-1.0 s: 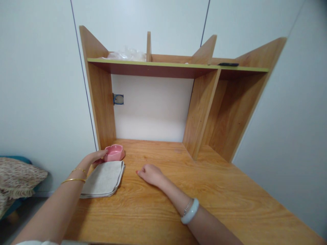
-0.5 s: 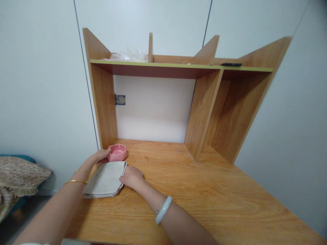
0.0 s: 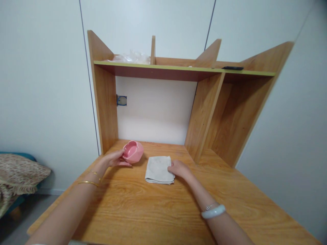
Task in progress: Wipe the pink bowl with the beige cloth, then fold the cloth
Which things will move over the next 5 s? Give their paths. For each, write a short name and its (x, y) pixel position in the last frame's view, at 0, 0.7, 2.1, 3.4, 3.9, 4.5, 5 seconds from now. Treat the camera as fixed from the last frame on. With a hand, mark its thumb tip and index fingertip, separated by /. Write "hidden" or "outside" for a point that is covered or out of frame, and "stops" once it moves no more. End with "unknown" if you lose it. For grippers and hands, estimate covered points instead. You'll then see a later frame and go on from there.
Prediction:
pink bowl: (133, 152) hidden (149, 161) (151, 163) stops
beige cloth: (159, 170) (172, 169) (172, 170) hidden hidden (205, 158) (186, 166)
right hand: (170, 169)/(169, 171) (182, 164)/(181, 160) (180, 159)/(181, 161) unknown

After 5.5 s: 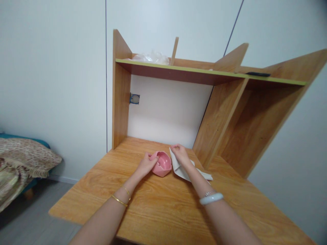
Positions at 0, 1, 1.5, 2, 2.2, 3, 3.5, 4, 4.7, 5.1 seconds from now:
pink bowl: (162, 164) (161, 165) (163, 165) (168, 155) (168, 155) (165, 159) (169, 155) (166, 156) (167, 161) (167, 157)
beige cloth: (182, 171) (189, 170) (191, 172) (193, 173) (191, 174) (190, 175) (192, 175) (190, 176) (179, 182) (177, 176)
left hand: (158, 157)/(154, 158) (161, 160)/(156, 159) (164, 162)/(160, 157) (170, 166)/(163, 155) (172, 168)/(164, 155) (167, 167)/(160, 154) (169, 163)/(157, 148) (170, 165)/(158, 148) (170, 169)/(161, 151) (169, 166)/(157, 148)
right hand: (171, 147)/(171, 149) (168, 165)/(174, 157) (172, 166)/(174, 156) (174, 162)/(176, 156) (171, 162)/(172, 157) (170, 163)/(174, 154) (173, 160)/(175, 153) (170, 161)/(174, 153) (172, 162)/(177, 152) (173, 160)/(179, 152)

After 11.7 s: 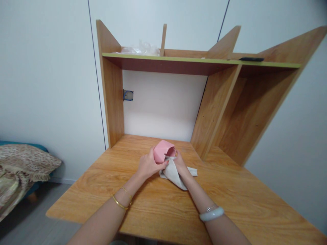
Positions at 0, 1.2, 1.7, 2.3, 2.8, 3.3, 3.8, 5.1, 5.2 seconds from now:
left hand: (167, 163)/(157, 149) (167, 159)/(153, 141) (168, 162)/(159, 149) stops

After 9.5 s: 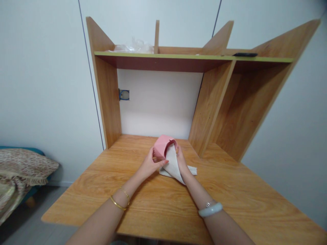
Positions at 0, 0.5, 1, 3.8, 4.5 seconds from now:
pink bowl: (163, 147) (161, 149) (162, 151) (161, 152) (161, 153)
beige cloth: (173, 166) (171, 171) (173, 172) (174, 171) (172, 174)
left hand: (168, 161)/(160, 146) (164, 161)/(156, 151) (164, 162)/(158, 153) (165, 164)/(157, 151) (163, 163)/(155, 150)
right hand: (169, 148)/(171, 143) (162, 155)/(166, 149) (165, 156)/(174, 146) (168, 152)/(175, 143) (165, 154)/(171, 144)

